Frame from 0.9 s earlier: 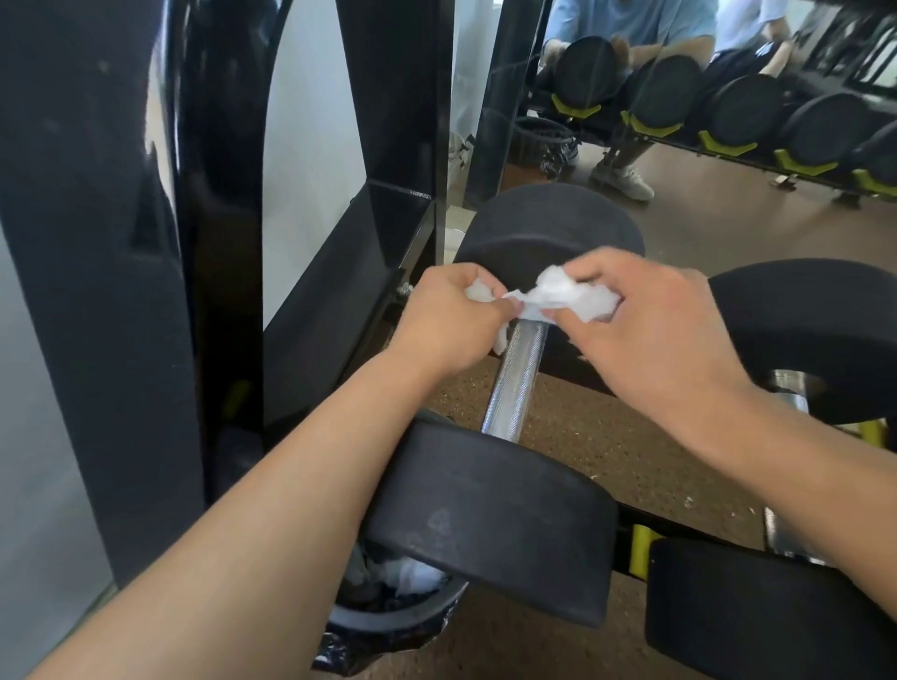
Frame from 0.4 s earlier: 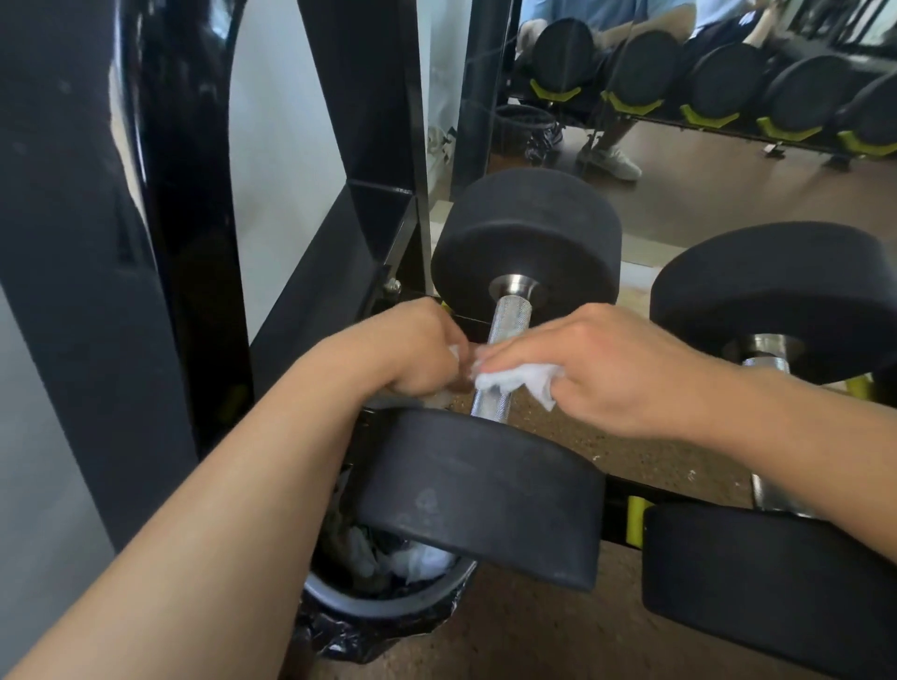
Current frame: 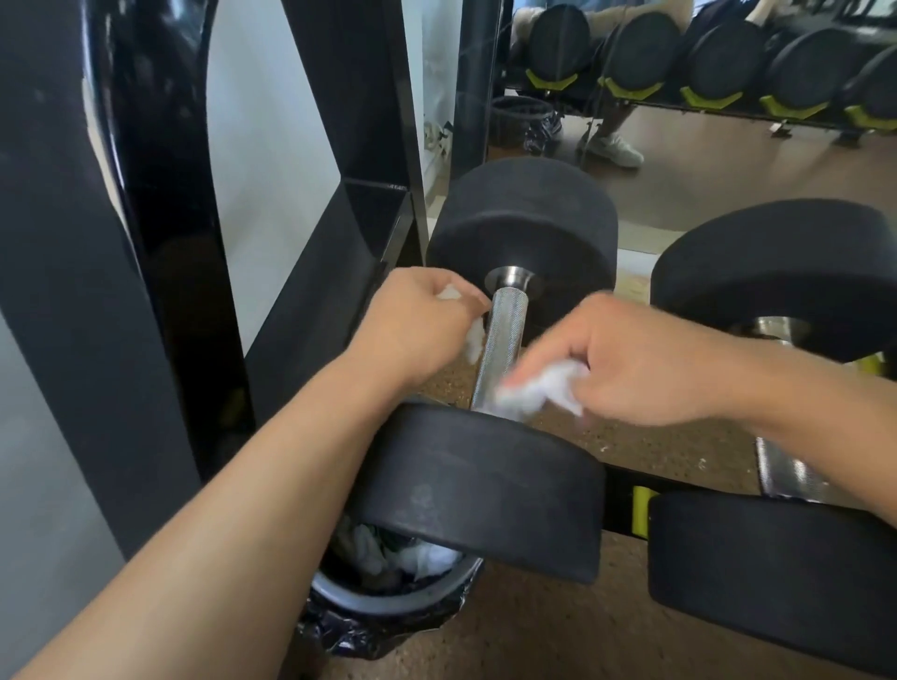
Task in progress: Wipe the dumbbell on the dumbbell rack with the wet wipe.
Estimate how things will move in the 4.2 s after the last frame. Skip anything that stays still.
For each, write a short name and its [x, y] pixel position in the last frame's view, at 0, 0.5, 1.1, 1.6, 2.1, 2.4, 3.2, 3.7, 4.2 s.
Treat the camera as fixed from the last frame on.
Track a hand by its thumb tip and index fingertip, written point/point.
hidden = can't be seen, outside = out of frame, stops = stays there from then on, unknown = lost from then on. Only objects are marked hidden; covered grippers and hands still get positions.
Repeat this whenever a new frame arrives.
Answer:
white wet wipe: [544, 388] [512, 325] [500, 395] [487, 339] [489, 399] [463, 356] [530, 349] [539, 356] [523, 429]
crumpled white wet wipe: [467, 322] [452, 313] [434, 302] [394, 273] [386, 274] [388, 276] [473, 350] [420, 337] [396, 359]
left hand: [476, 299]/[492, 311] [450, 347]/[476, 350] [416, 241]/[433, 260] [412, 241]/[432, 258] [403, 244]/[425, 268] [409, 247]/[430, 262] [478, 262]/[483, 312] [445, 290]/[457, 324] [397, 344]/[434, 348]
right hand: [561, 381]/[486, 381] [546, 322]/[470, 315] [521, 381]/[469, 418] [453, 328]/[468, 341] [446, 393]/[450, 414] [458, 342]/[454, 358] [538, 318]/[528, 334] [521, 322]/[514, 329] [522, 412]/[509, 420]

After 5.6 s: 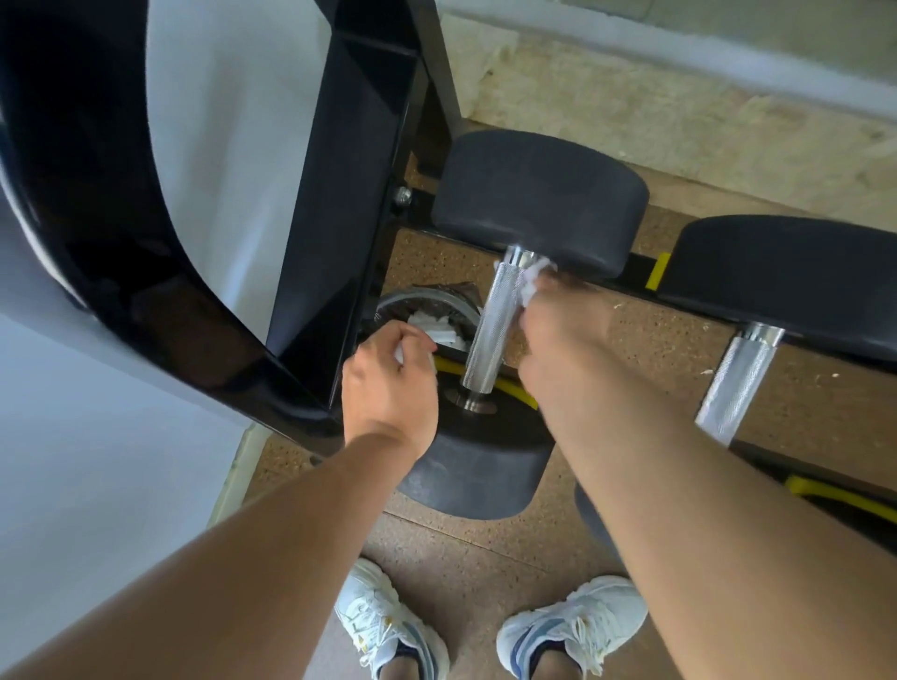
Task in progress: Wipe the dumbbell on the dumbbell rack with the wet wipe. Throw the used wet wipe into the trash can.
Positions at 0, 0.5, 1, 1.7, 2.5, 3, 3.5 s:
white wet wipe: [531, 279] [444, 344] [514, 383] [505, 353] [438, 341] [299, 508] [397, 580]
gray trash can with black liner: [429, 322] [429, 322] [429, 322] [429, 322] [429, 322] [435, 381] [440, 419]
left hand: [400, 341]/[437, 348] [405, 337]/[436, 346] [401, 339]/[436, 348] [401, 342]/[430, 342] [375, 310]/[370, 281] unknown
right hand: [542, 274]/[536, 270] [467, 351]/[444, 340] [512, 356]/[498, 362] [500, 346]/[498, 339] [426, 327]/[419, 319] [318, 496]/[310, 466] [402, 560]/[400, 549]

